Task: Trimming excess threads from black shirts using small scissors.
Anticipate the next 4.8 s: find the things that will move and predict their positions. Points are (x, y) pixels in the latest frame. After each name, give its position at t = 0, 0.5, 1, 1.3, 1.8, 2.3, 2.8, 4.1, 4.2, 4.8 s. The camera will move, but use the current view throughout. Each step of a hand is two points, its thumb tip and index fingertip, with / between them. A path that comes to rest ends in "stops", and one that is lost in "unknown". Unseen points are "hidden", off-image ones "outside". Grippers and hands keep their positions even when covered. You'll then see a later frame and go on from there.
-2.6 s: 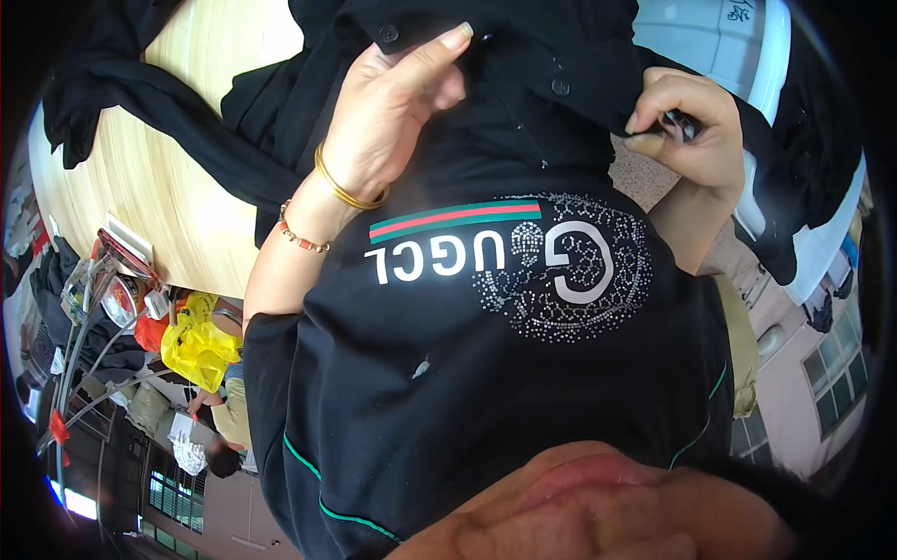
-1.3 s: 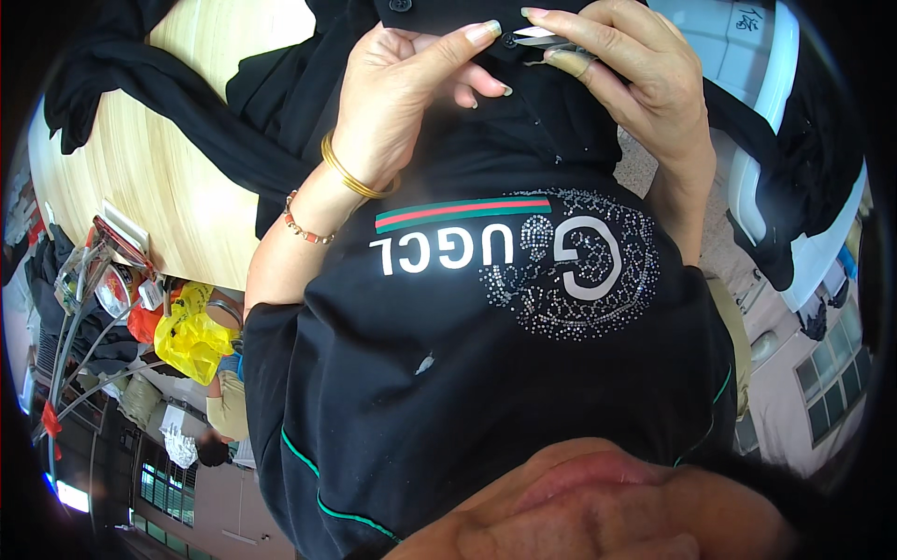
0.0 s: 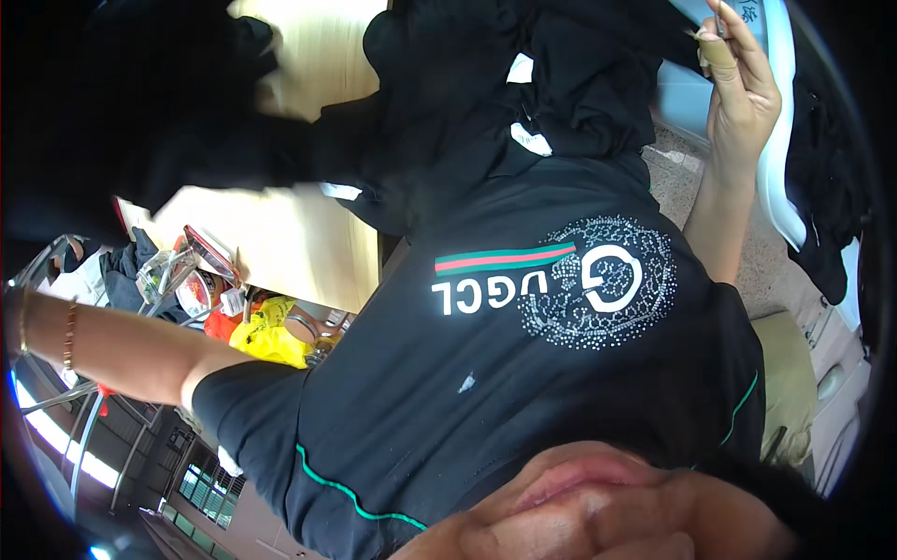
small thread scissors: (719, 25) (662, 37) (722, 50) (689, 38) (625, 43) (544, 79) (549, 33) (647, 5) (627, 3) (564, 26)
black buttoned shirt: hidden (167, 54) (167, 73) stops
black buttoned shirt: (469, 70) (469, 70) (551, 50) (388, 117) (372, 116) (400, 120) (380, 115) (386, 75) (381, 78) (376, 80)
right hand: (702, 34)/outside (660, 44)/(655, 5) (713, 62)/(712, 40) (690, 44)/(688, 21) (629, 56)/(624, 28) (525, 90)/(483, 54) (512, 55)/(504, 41) (620, 23)/(607, 7) (592, 17)/outside (549, 39)/outside

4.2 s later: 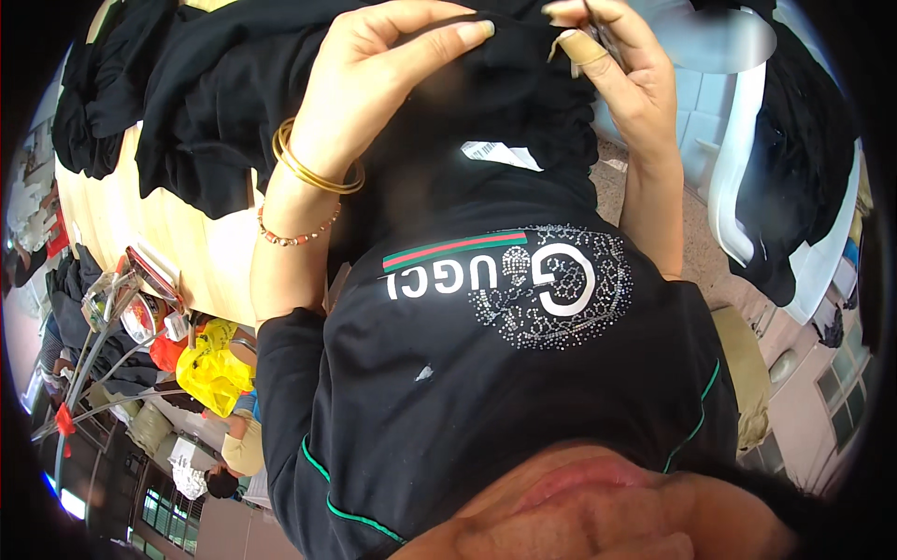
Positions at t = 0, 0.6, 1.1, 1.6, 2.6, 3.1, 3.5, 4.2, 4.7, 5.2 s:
small thread scissors: (597, 31) (532, 54) (539, 34) (596, 35) (475, 20) outside (472, 21) (427, 24) (429, 25) (457, 17)
black buttoned shirt: (329, 105) (322, 105) (318, 98) (344, 109) (309, 115) (336, 104) (334, 112) (308, 133) (313, 134) (325, 139)
left hand: (444, 37)/(463, 22) (431, 41)/(453, 28) (447, 44)/(463, 26) (392, 30)/(411, 33) (405, 13)/(422, 25) (363, 19)/(369, 27) (367, 25)/(382, 19) (337, 23)/(364, 28) (341, 21)/(368, 32) (387, 56)/(378, 37)
right hand: (559, 43)/(556, 24) (513, 67)/(508, 11) (511, 46)/(506, 3) (551, 40)/(567, 37) (450, 41)/outside (580, 5)/outside (455, 39)/outside (427, 38)/outside (432, 34)/outside (437, 30)/outside

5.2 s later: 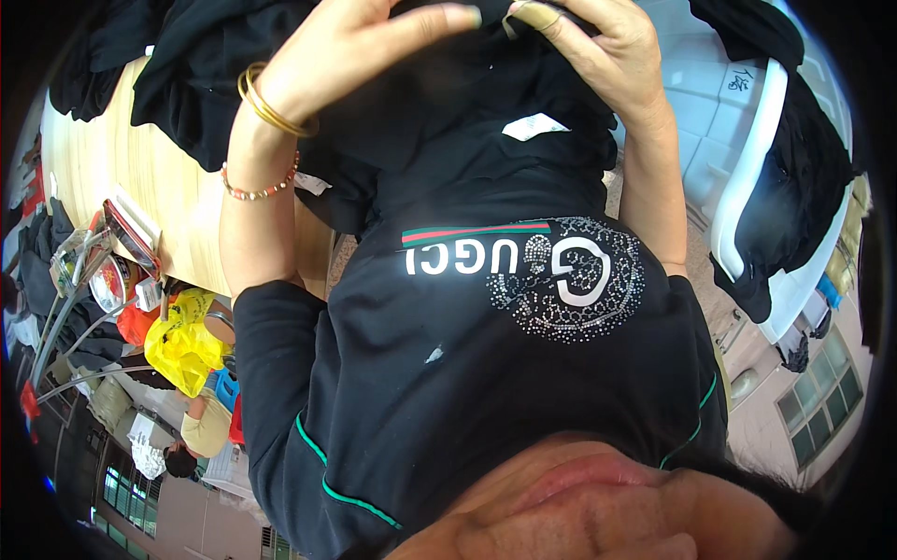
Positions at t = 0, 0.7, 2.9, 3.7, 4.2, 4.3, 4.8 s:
small thread scissors: (540, 7) (536, 31) (685, 93) (575, 96) (637, 117) (652, 117) (632, 89)
black buttoned shirt: (378, 91) (341, 57) outside stops
black buttoned shirt: hidden hidden (514, 61) (501, 33) (554, 21) (448, 6) (369, 99)
left hand: (458, 24)/(452, 4) (283, 53)/(264, 53) outside outside outside unknown
right hand: (517, 13)/outside (494, 71)/(498, 42) (665, 86)/(655, 68) (557, 95)/(564, 59) (624, 108)/(619, 85) (640, 102)/(636, 81) (606, 82)/(598, 62)

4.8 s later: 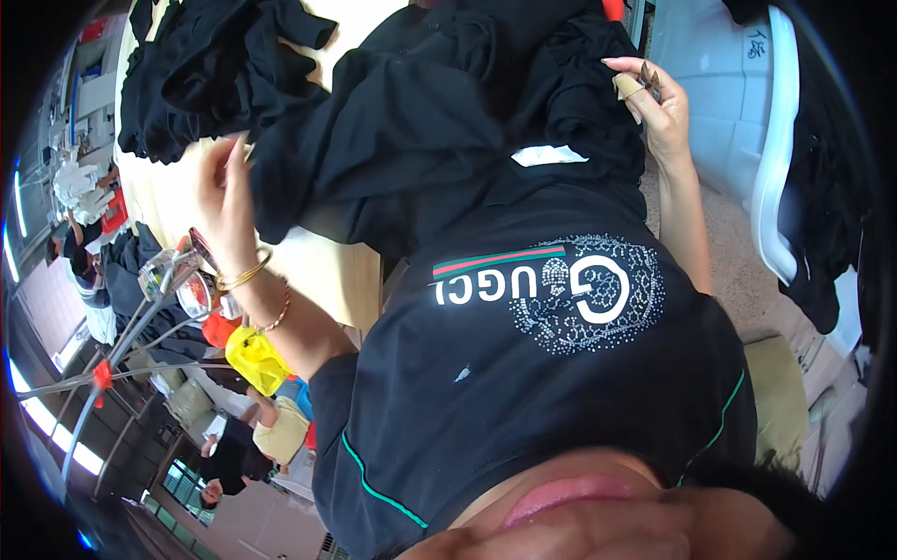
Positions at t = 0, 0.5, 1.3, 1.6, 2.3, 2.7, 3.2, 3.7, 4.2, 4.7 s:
small thread scissors: (648, 84) (553, 101) (526, 88) (563, 97) (506, 35) outside (418, 93) (398, 103) (443, 168) (423, 94)
black buttoned shirt: (399, 140) (422, 142) (428, 145) (418, 136) (395, 127) (413, 104) (379, 138) (386, 146) (405, 142) (403, 144)
left hand: (245, 144)/(245, 144) (403, 91)/(386, 100) (393, 91)/(388, 81) (347, 108)/(357, 85) (403, 98)/(394, 85) (401, 95)/(409, 86) (347, 115)/(369, 94) (356, 121)/(373, 99) (392, 125)/(394, 96) (385, 127)/(380, 96)
right hand: (619, 83)/(607, 63) (522, 114)/(493, 75) (516, 96)/(505, 75) (543, 107)/(513, 79) (485, 48)/(469, 38) outside (430, 106)/(384, 76) (417, 111)/(379, 83) (452, 171)/(415, 155) (430, 110)/(395, 74)

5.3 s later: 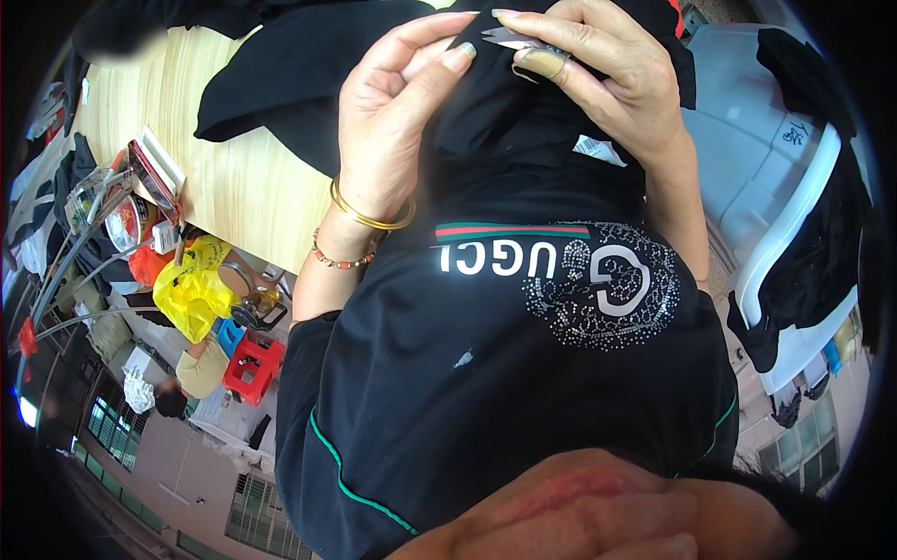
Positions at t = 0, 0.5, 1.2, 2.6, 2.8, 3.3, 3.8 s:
small thread scissors: (521, 41) (492, 133) (563, 64) (626, 74) (653, 91) (719, 146) (664, 149)
black buttoned shirt: (435, 84) (427, 79) (424, 85) (446, 79) (447, 73) (524, 83) (498, 92)
left hand: (445, 58)/(446, 20) (444, 44)/(486, 61) (479, 93)/(490, 70) (508, 142)/(487, 109) (541, 141)/(508, 105) (468, 68)/(494, 68) (540, 167)/(519, 138)
right hand: (526, 60)/(506, 11) (513, 134)/(483, 116) (556, 86)/(538, 36) (590, 85)/(585, 45) (564, 24)/outside (674, 122)/(670, 119) (631, 152)/(626, 132)

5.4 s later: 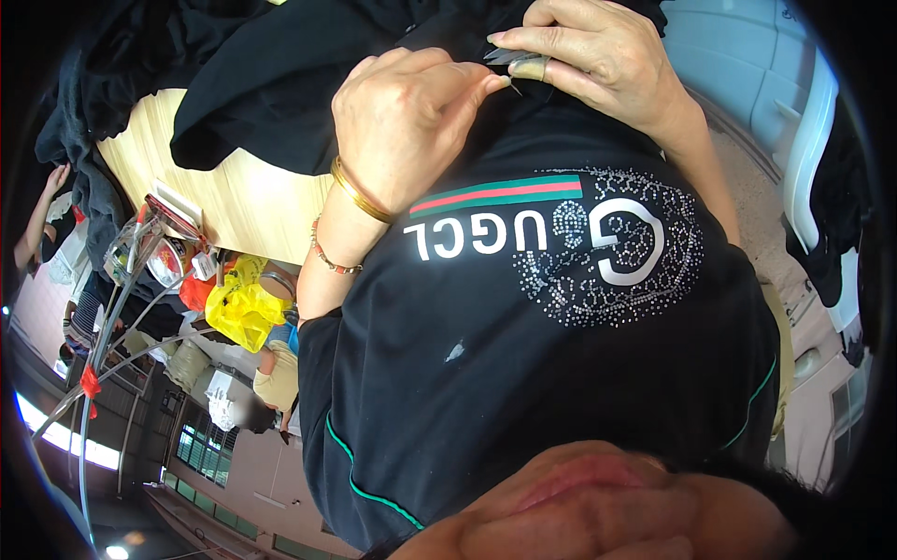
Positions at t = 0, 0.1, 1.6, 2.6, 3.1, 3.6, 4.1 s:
small thread scissors: (516, 57) (514, 55) outside outside (425, 9) hidden outside
black buttoned shirt: (378, 56) (377, 55) outside hidden hidden hidden hidden
black buttoned shirt: hidden hidden outside (307, 72) (267, 63) outside outside
right hand: (516, 68)/(507, 36) (519, 67)/(509, 36) outside outside (409, 79)/(332, 7) unknown

